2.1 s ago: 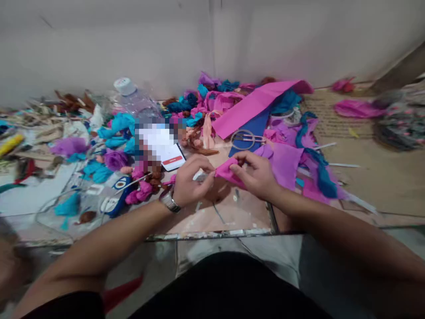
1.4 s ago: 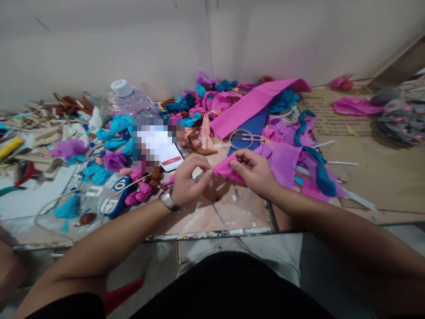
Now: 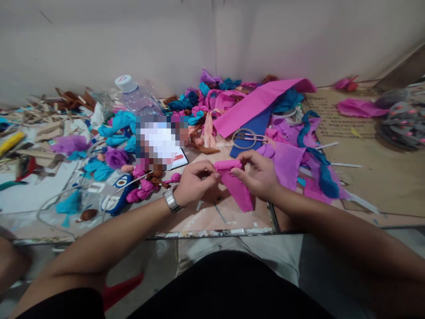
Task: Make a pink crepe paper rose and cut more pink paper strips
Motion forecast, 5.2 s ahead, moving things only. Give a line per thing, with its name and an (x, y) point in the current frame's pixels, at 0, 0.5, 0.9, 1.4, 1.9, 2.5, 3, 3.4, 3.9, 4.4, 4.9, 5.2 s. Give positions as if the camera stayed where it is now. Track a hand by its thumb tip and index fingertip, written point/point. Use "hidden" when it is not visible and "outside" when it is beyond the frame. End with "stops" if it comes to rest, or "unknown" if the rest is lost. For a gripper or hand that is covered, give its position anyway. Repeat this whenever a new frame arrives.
pink crepe paper rose piece: (230, 171) (230, 170) (228, 170) (228, 170) (228, 175) (225, 179) (221, 175) (224, 179) stops
left hand: (222, 174)/(216, 179) (217, 166)/(214, 171) (218, 165)/(214, 168) (213, 167)/(210, 171) (221, 172)/(218, 178) (225, 182)/(230, 170) (220, 173)/(224, 167) (222, 173)/(226, 166) (226, 176)/(222, 165) (224, 171)/(221, 166) (227, 177)/(226, 171) (224, 171)/(225, 173)
right hand: (231, 171)/(236, 165) (233, 166)/(237, 161) (229, 173)/(234, 166) (230, 172)/(235, 165) (227, 173)/(232, 169) (222, 181)/(226, 172) (225, 175)/(228, 172) (225, 176)/(229, 174) (224, 175)/(230, 172) (224, 176)/(227, 168) (223, 178)/(224, 167) (223, 178)/(222, 166)

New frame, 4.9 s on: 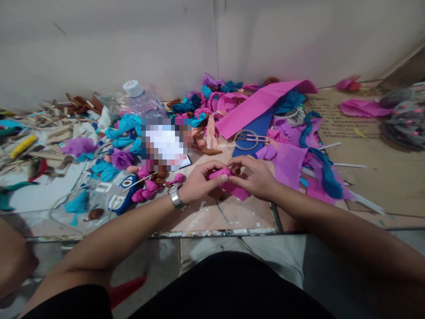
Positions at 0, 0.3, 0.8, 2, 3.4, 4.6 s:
pink crepe paper rose piece: (224, 177) (227, 176) (226, 176) (226, 175) (223, 175) (227, 159)
left hand: (230, 177)/(229, 172) (227, 171)/(227, 173) (228, 174)/(229, 171) (225, 173)/(232, 167) (227, 176)/(227, 162) (228, 175)/(214, 166)
right hand: (226, 178)/(226, 167) (225, 178)/(225, 167) (227, 177)/(224, 167) (228, 175)/(230, 175) (227, 178)/(222, 168) (233, 166)/(236, 167)

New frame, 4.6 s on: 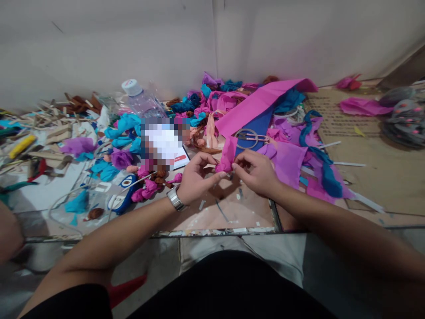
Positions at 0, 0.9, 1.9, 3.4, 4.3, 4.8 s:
pink crepe paper rose piece: (226, 159) (232, 159) (232, 172) (227, 176) (224, 175) (221, 172)
left hand: (227, 174)/(213, 165) (223, 169)/(218, 161) (227, 173)/(225, 162) (227, 175)/(217, 161) (224, 177)/(221, 165) (222, 175)/(220, 164)
right hand: (233, 165)/(236, 166) (247, 151)/(241, 147) (230, 169)/(230, 168) (227, 172)/(228, 169) (228, 175)/(230, 174) (227, 175)/(225, 173)

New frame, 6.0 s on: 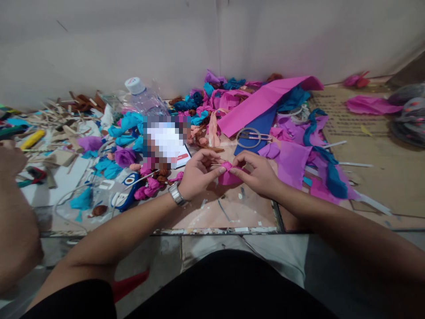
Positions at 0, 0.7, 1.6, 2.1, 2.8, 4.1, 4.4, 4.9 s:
left hand: (228, 170)/(218, 158) (231, 174)/(228, 166) (224, 165)/(220, 160) (224, 168)/(221, 161) (226, 171)/(223, 165) (226, 169)/(224, 163) (226, 169)/(223, 159) (219, 162)/(224, 159)
right hand: (229, 169)/(233, 168) (226, 178)/(233, 172) (229, 173)/(231, 169) (230, 170)/(232, 170) (229, 171)/(234, 172) (229, 172)/(236, 174) (229, 176)/(230, 161) (231, 176)/(225, 166)

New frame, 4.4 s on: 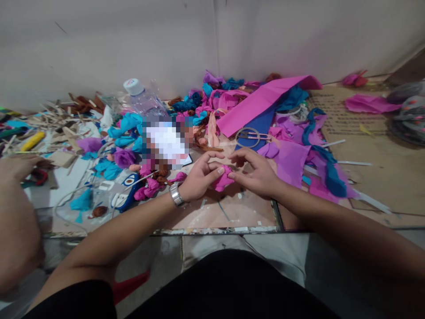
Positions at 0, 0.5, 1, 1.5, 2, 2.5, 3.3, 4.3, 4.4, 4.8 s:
pink crepe paper rose piece: (224, 177) (225, 171) (229, 165) (229, 164) (229, 165) (231, 165) (231, 163) (229, 164) (229, 164) (226, 169)
left hand: (225, 169)/(222, 159) (218, 162)/(223, 159) (222, 167)/(223, 162) (220, 164)/(218, 163) (224, 170)/(221, 168) (224, 174)/(225, 170) (223, 172)/(226, 169) (218, 168)/(219, 162) (220, 170)/(220, 158) (228, 176)/(226, 157)
right hand: (229, 175)/(229, 161) (230, 175)/(225, 166) (232, 165)/(228, 157) (231, 164)/(229, 158) (230, 166)/(228, 160) (230, 167)/(227, 162) (230, 165)/(227, 162) (231, 164)/(228, 162) (231, 164)/(228, 162) (229, 173)/(224, 164)

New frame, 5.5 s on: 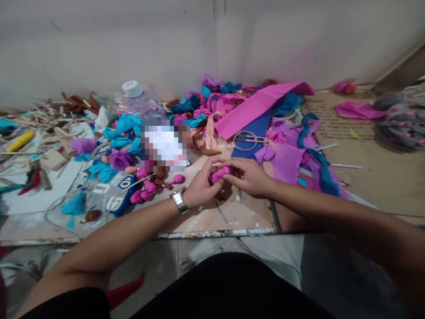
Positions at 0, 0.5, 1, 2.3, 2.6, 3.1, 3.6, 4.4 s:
pink crepe paper rose piece: (221, 174) (223, 172) (229, 170) (234, 171) (235, 171) (235, 173) (237, 177) (235, 183)
left hand: (226, 180)/(225, 161) (224, 175)/(222, 166) (224, 176)/(220, 173) (228, 177)/(224, 171) (229, 176)/(223, 173) (230, 179)/(222, 181) (229, 177)/(224, 189) (229, 181)/(224, 191)
right hand: (224, 176)/(218, 168) (227, 178)/(223, 169) (228, 177)/(225, 168) (228, 178)/(227, 171) (227, 179)/(227, 171) (227, 179)/(227, 173) (231, 180)/(229, 177) (230, 189)/(227, 183)

